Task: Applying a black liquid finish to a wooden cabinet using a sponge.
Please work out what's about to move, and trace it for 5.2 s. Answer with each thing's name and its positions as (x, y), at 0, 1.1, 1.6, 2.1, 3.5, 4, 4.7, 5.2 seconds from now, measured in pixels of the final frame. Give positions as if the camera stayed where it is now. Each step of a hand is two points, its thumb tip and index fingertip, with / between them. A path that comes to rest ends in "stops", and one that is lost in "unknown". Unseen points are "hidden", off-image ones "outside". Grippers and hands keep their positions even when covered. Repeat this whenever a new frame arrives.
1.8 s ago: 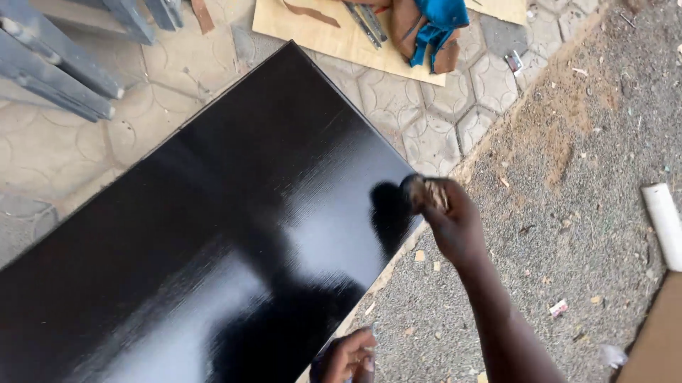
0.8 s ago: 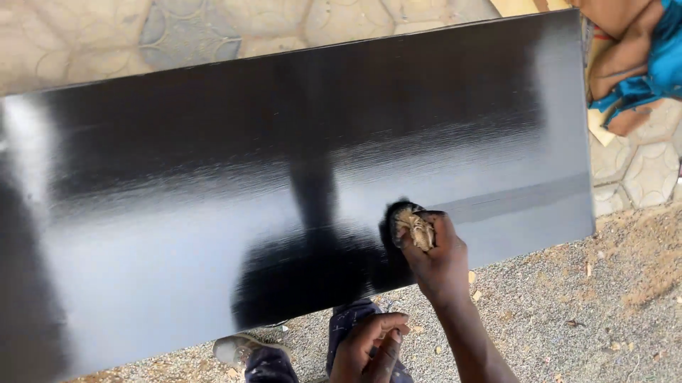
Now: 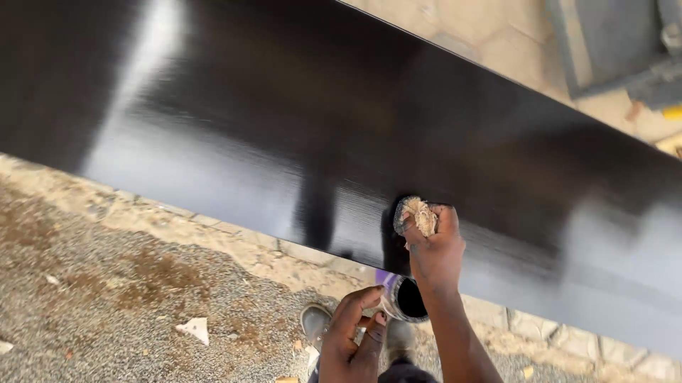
black-stained round sponge applicator pad: (413, 216) outside outside outside hidden hidden hidden hidden
left hand: (380, 310)/(385, 289) outside outside outside unknown
right hand: (409, 217)/(423, 216) outside outside outside unknown

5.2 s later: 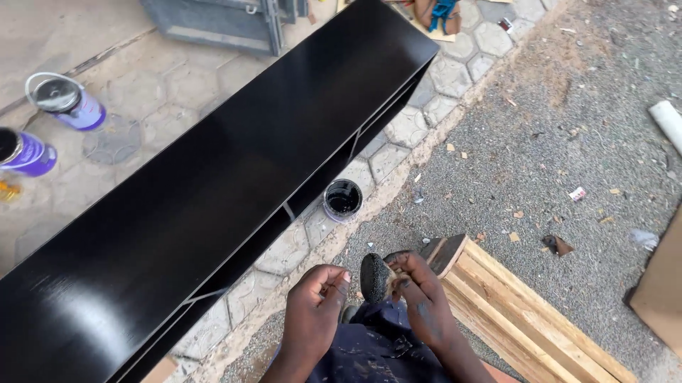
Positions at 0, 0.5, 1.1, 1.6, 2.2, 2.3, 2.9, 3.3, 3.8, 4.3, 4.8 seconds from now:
black-stained round sponge applicator pad: (378, 278) (436, 184) (358, 186) (356, 192) (354, 199) (353, 201) (351, 202) (351, 197) (349, 202) (365, 171) (427, 27)
left hand: (347, 278)/(354, 279) (384, 186)/(386, 187) (360, 199)/(357, 199) (345, 206)/(340, 208) (334, 207)/(336, 207) (331, 208)/(338, 208) (333, 216)/(341, 211) stops
right hand: (400, 278)/(386, 273) (444, 170)/(442, 178) (359, 187)/(358, 184) (344, 197)/(343, 196) (350, 199)/(350, 201) (354, 200)/(354, 203) (357, 199)/(352, 198) (352, 189)/(353, 192) (351, 197)/(351, 199) (370, 164)/(367, 165) (423, 24)/(428, 30)

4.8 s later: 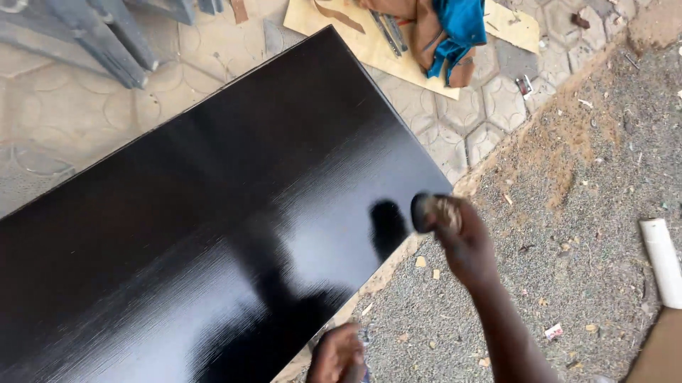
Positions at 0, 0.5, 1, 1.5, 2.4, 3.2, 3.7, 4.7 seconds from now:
black-stained round sponge applicator pad: (432, 213) (418, 143) (313, 232) outside outside hidden outside outside
left hand: (374, 333)/(375, 307) (389, 269)/(386, 248) (300, 370)/(300, 335) outside outside unknown
right hand: (427, 215)/(431, 208) (418, 151)/(422, 138) (312, 240)/(320, 227) outside outside unknown

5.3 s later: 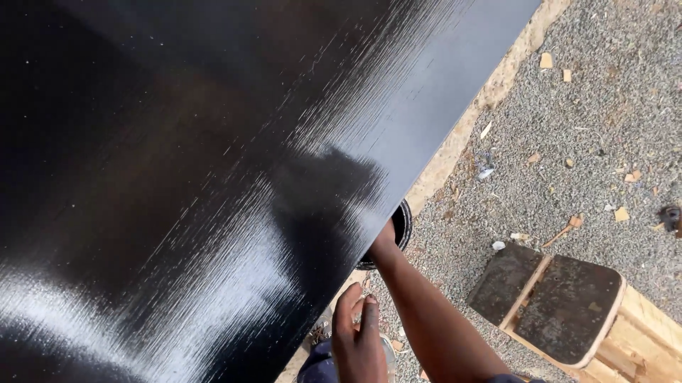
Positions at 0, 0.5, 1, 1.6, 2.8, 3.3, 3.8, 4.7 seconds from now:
black-stained round sponge applicator pad: (385, 244) (377, 235) (372, 250) (377, 226) hidden (383, 236) (402, 269) (378, 263)
left hand: (368, 297)/(360, 282) (338, 284)/(345, 273) (325, 282)/(340, 266) (329, 284)/(345, 268) (337, 284)/(349, 266) (326, 291)/(346, 268) stops
right hand: (351, 202)/(348, 214) (383, 221)/(374, 227) (381, 233)/(376, 238) (372, 222)/(374, 219) (359, 237)/(354, 245) (392, 231)/(385, 237) (399, 258)/(402, 272) (373, 260)/(374, 255)

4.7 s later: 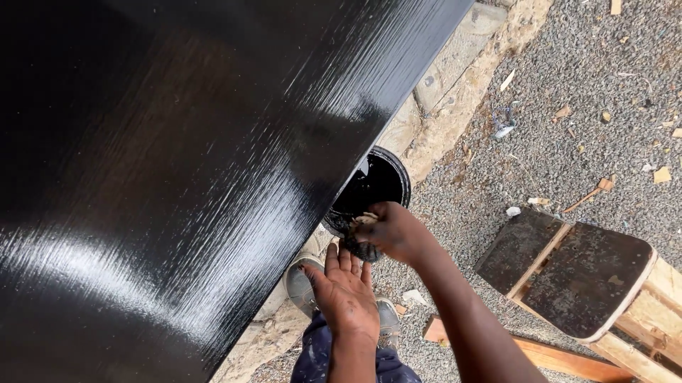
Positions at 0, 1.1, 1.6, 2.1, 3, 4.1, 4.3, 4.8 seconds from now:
black-stained round sponge applicator pad: (362, 236) (373, 214) (527, 202) hidden hidden outside outside outside
right hand: (355, 233)/(358, 227) (390, 215)/(379, 206) (573, 193)/(549, 201) unknown

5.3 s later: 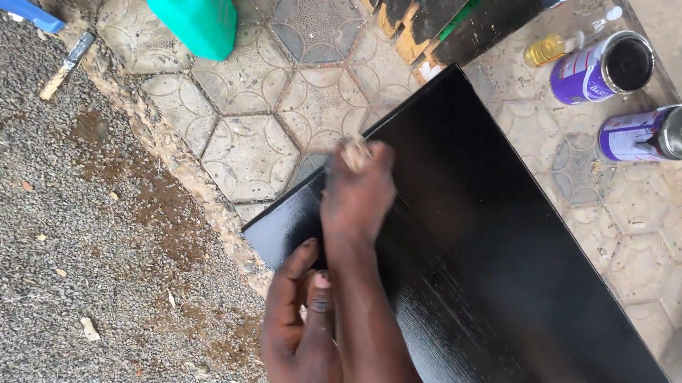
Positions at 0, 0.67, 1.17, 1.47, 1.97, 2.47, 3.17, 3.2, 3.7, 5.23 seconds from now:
black-stained round sponge applicator pad: (355, 154) outside outside outside outside hidden hidden hidden hidden outside
left hand: (321, 280)/(311, 248) outside outside outside outside outside outside outside outside unknown
right hand: (337, 148)/(360, 153) outside outside outside outside outside outside outside outside outside

